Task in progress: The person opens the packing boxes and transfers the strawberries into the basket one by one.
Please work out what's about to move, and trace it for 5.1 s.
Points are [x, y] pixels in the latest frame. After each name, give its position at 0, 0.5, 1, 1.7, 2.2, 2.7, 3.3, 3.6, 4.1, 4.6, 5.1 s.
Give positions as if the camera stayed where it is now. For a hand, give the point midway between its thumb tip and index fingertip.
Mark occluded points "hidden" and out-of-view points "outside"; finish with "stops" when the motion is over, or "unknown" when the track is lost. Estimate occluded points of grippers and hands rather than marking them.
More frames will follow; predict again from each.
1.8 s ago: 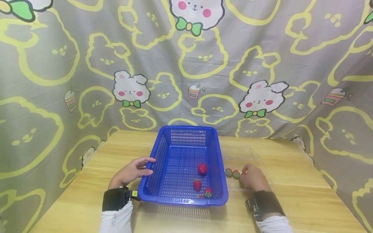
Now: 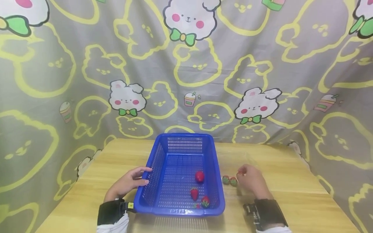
red strawberry: [240, 173] [240, 171] [239, 171] [235, 171] [232, 171] [230, 172] [227, 173] [225, 174] [223, 175] [220, 176] [218, 176]
right hand: [240, 175] [239, 172] [237, 171] [233, 172] [230, 172] [228, 172] [224, 173] [222, 174] [220, 175] [217, 176] [215, 176]

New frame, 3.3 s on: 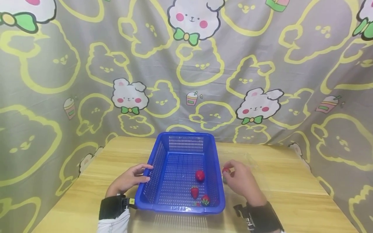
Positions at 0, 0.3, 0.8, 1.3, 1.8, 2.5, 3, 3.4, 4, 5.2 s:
red strawberry: [227, 171] [225, 171] [223, 173] [220, 173] [218, 172] [204, 176] [204, 177] [162, 200] stops
right hand: [224, 172] [223, 173] [220, 174] [217, 175] [215, 174] [202, 177] [201, 179] [204, 178] [211, 171] [235, 176]

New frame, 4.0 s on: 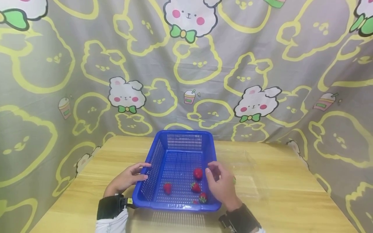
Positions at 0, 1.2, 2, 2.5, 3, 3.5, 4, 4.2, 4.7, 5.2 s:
red strawberry: [234, 179] [232, 177] [234, 177] [234, 176] [233, 175] [234, 173] stops
right hand: [209, 170] [233, 174] [235, 184] [235, 182] [233, 181] [233, 178] [232, 176] stops

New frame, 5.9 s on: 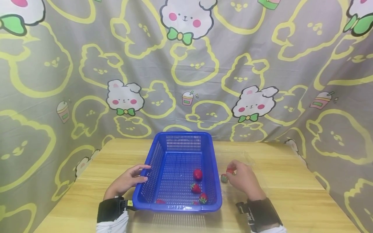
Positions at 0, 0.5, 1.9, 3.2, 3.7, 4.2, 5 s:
red strawberry: [230, 171] [229, 171] [222, 172] [210, 172] [203, 176] [201, 176] [200, 177]
right hand: [229, 173] [227, 174] [221, 172] [208, 175] [201, 178] [198, 180] [198, 180]

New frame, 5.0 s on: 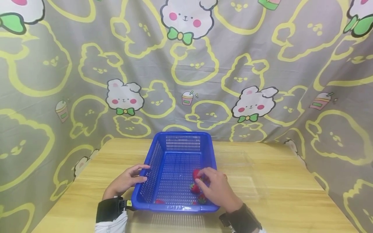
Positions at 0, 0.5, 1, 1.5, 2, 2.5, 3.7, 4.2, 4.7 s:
red strawberry: [200, 177] [169, 203] stops
right hand: [198, 181] [198, 180] [206, 174] [218, 169] [224, 174] [225, 183] [227, 182] [227, 179] [226, 177]

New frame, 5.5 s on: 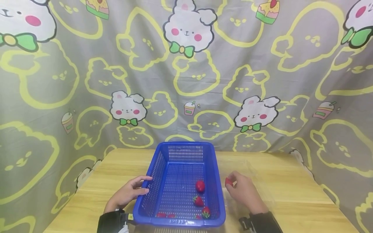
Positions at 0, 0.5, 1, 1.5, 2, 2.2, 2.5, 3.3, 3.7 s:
red strawberry: [228, 182] [228, 179] [228, 178] [227, 177] [226, 178] [225, 178] [224, 178] [221, 179] [220, 179]
right hand: [229, 185] [228, 183] [228, 182] [227, 181] [226, 181] [225, 181] [224, 181] [221, 182] [220, 183]

